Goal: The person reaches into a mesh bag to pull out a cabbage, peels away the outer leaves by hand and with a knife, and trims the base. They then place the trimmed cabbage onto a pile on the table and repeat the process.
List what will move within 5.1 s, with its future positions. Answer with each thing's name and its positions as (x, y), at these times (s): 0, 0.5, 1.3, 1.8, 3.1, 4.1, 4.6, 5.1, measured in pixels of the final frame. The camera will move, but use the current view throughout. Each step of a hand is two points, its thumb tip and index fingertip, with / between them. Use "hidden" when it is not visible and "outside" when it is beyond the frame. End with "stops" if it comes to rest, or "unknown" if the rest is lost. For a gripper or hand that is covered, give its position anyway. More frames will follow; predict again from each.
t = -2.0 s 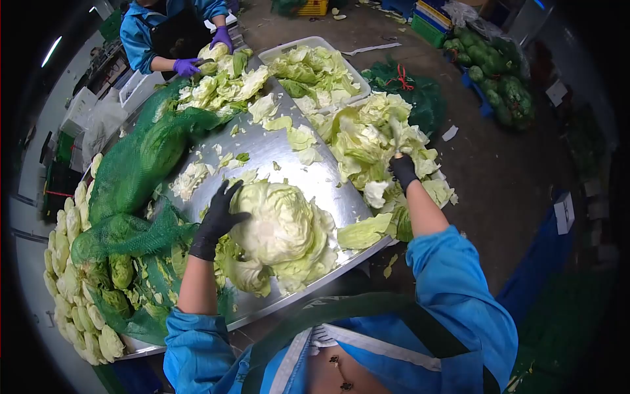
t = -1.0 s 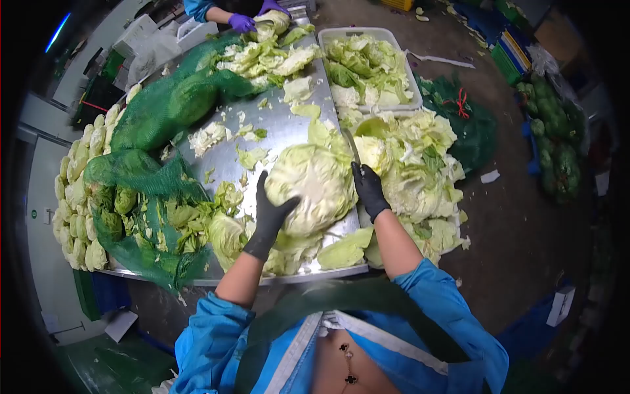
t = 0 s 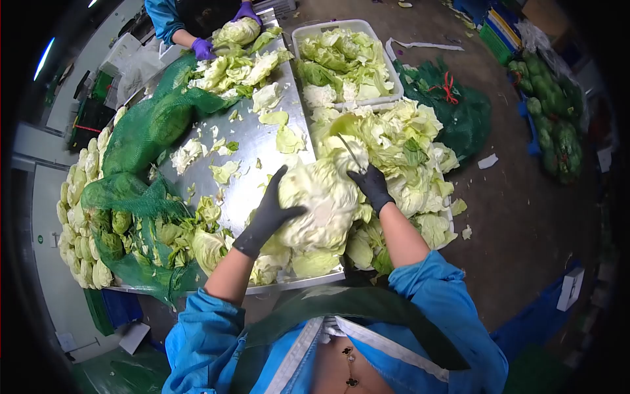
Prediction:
pale green cabbage: (317, 205) (294, 192) (298, 186) (307, 180) (315, 178) (305, 180) (300, 181) (281, 219)
curved knife with wooden handle: (353, 158) (317, 177) (363, 169) hidden (348, 135) (307, 175) (320, 141) (346, 139)
left hand: (305, 210)/(282, 170) (287, 194)/(264, 151) (284, 205)/(262, 186) (297, 180)/(268, 168) (304, 180)/(276, 168) unknown
right hand: (350, 171)/(361, 169) (321, 191)/(327, 171) (352, 176)/(367, 163) (339, 198)/(347, 178) (338, 154)/(349, 144) (319, 190)/(326, 163) (316, 148)/(331, 133) (332, 170)/(343, 147)

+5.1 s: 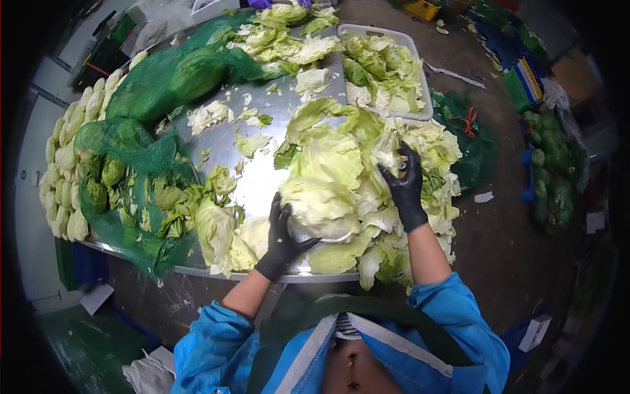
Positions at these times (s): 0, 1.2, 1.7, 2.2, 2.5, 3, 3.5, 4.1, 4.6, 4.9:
pale green cabbage: (319, 209) (345, 214) (312, 225) (270, 237) (274, 238) (326, 221) (331, 238) (338, 242) (340, 240) (344, 237)
curved knife with wooden handle: (400, 146) (393, 168) (361, 210) (305, 216) (364, 156) (366, 209) (355, 246) (360, 254) (418, 229) (392, 184)
left hand: (317, 237)/(288, 201) (338, 235)/(325, 186) (313, 243)/(282, 214) (267, 246)/(238, 226) (250, 249)/(242, 225) (322, 260)/(324, 215) (325, 241)/(301, 200) (328, 237)/(308, 222) (328, 238)/(307, 222) (332, 237)/(319, 204)
right hand: (378, 172)/(394, 152) (378, 183)/(385, 179) (336, 247)/(343, 214) (293, 229)/(302, 202) (350, 169)/(358, 159) (358, 226)/(356, 221) (362, 271)/(372, 247) (367, 278)/(378, 255) (395, 246)/(414, 226) (381, 207)/(389, 197)

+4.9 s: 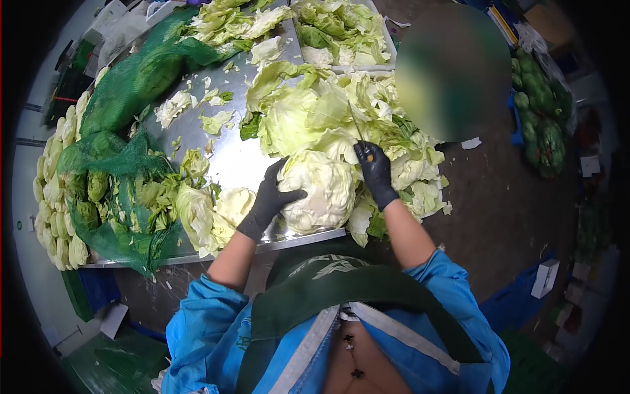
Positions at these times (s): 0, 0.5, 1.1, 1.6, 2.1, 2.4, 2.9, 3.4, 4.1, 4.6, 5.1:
pale green cabbage: (318, 191) (326, 196) (320, 200) (314, 189) (227, 200) (147, 240) (81, 272) (65, 252) stops
leafy green cabbage: hidden hidden hidden hidden hidden (74, 175) (74, 175) (74, 175) (80, 163) (117, 203) (194, 199)
curved knife with wooden handle: (358, 130) (333, 147) (308, 160) (345, 175) (283, 144) (144, 199) (105, 223) (97, 223) (124, 221) (209, 141) (232, 169)
left hand: (304, 193)/(287, 163) (307, 207)/(312, 186) (304, 213)/(303, 190) (336, 223)/(326, 181) (200, 220)/(208, 203) (143, 269)/(145, 245) (78, 281)/(80, 273) (68, 250)/(61, 259) (105, 146)/(105, 133) (100, 211)/(93, 201) (127, 209)/(136, 177)
right hand: (351, 154)/(358, 144) (333, 174)/(348, 146) (328, 181)/(333, 169) (345, 184)/(340, 182) (271, 172)/(268, 160) (159, 245)/(152, 212) (108, 237)/(112, 233) (99, 237)/(103, 234) (118, 224)/(123, 211) (198, 129)/(207, 115) (227, 201)/(221, 189)

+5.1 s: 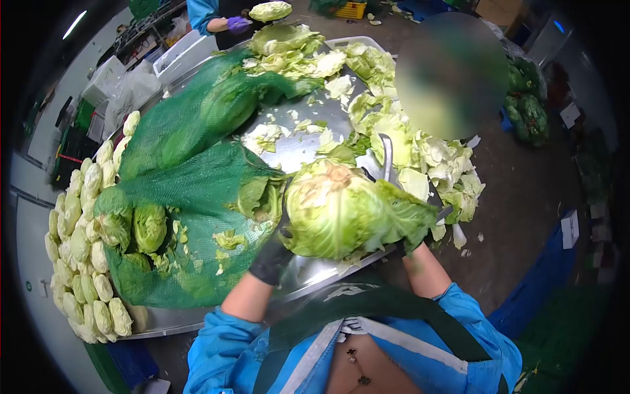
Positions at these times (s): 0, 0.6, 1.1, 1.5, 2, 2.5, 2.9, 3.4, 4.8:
leafy green cabbage: (335, 210) (355, 181) (352, 178) (351, 175) (351, 168) (340, 176) (360, 181) (358, 191) (404, 170)
curved knife with wooden handle: (387, 165) (392, 179) (384, 182) (378, 165) (370, 146) (396, 149) (444, 138) (382, 165) (442, 146)
left hand: (302, 209)/(296, 179) (378, 168)/(339, 148) (367, 155)/(328, 146) (366, 154)/(327, 144) (370, 148)/(326, 142) (344, 178)/(317, 156) (371, 172)/(351, 150) (370, 191)/(339, 163) (421, 157)/(394, 143)
right hand: (386, 194)/(372, 188) (399, 189)/(397, 180) (389, 187)/(386, 180) (383, 174)/(381, 167) (384, 160)/(381, 156) (409, 166)/(410, 160) (437, 150)/(436, 145) (382, 162)/(382, 165) (439, 158)/(441, 146)

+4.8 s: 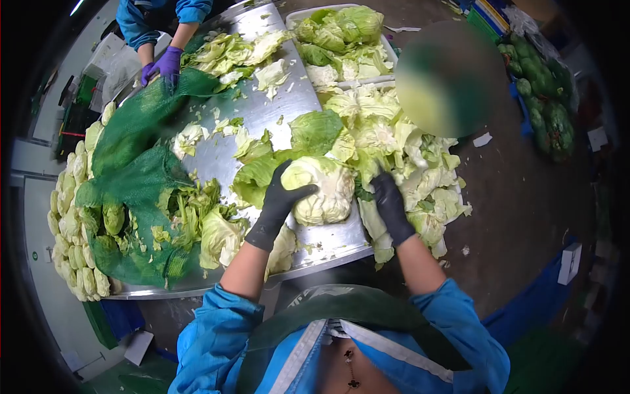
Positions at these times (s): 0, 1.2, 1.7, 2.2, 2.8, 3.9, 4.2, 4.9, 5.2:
leafy green cabbage: (318, 190) (317, 193) (319, 193) (320, 179) (317, 184) (329, 190) (315, 207) (316, 194) (322, 197)
curved knife with wooden handle: (377, 165) (334, 174) (342, 139) (349, 164) (362, 138) (348, 142) (360, 140) (330, 187) (344, 151)
left hand: (315, 188)/(292, 161) (317, 199)/(283, 172) (311, 204)/(284, 175) (323, 192)/(292, 155) (317, 204)/(285, 161) (330, 219)/(307, 176) (315, 232)/(285, 196) (309, 201)/(301, 184) (318, 215)/(301, 193)
right hand: (367, 182)/(377, 164) (350, 193)/(355, 168) (339, 161)/(347, 161) (341, 180)/(349, 157) (352, 148)/(362, 139) (343, 156)/(356, 150) (350, 153)/(361, 135) (348, 208)/(353, 180) (347, 171)/(353, 160)

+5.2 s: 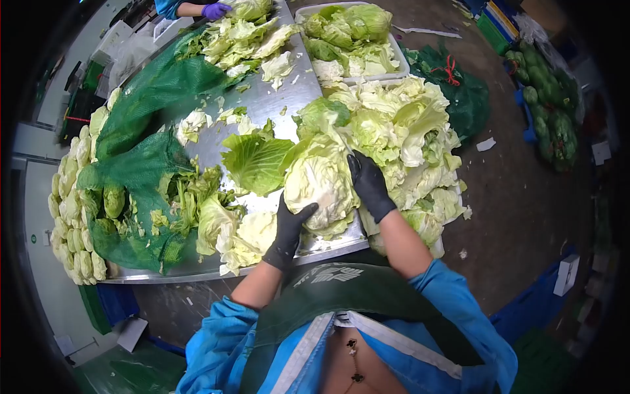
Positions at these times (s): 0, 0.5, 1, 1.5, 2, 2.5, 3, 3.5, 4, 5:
leafy green cabbage: (320, 187) (304, 168) (317, 170) (327, 179) (326, 183) (313, 182) (324, 191) (292, 186) (304, 201) (315, 218)
curved knife with wooden handle: (344, 143) (375, 137) (361, 163) (366, 161) (364, 144) (394, 131) (383, 150) (374, 137) (337, 196) (320, 233)
left hand: (314, 204)/(299, 183) (286, 206)/(282, 176) (295, 189)/(294, 169) (326, 198)/(310, 181) (306, 206)/(308, 186) (281, 216)/(293, 190) (276, 180)/(302, 163) (265, 181)/(287, 162) (263, 186)/(272, 165) (296, 189)/(301, 172)
right hand: (346, 163)/(353, 152) (365, 160)/(361, 139) (365, 181)/(368, 158) (360, 176)/(372, 156) (351, 165)/(362, 145) (371, 177)/(383, 145) (356, 198)/(355, 171) (348, 193)/(367, 147) (367, 209)/(365, 166) (362, 237)/(338, 204)

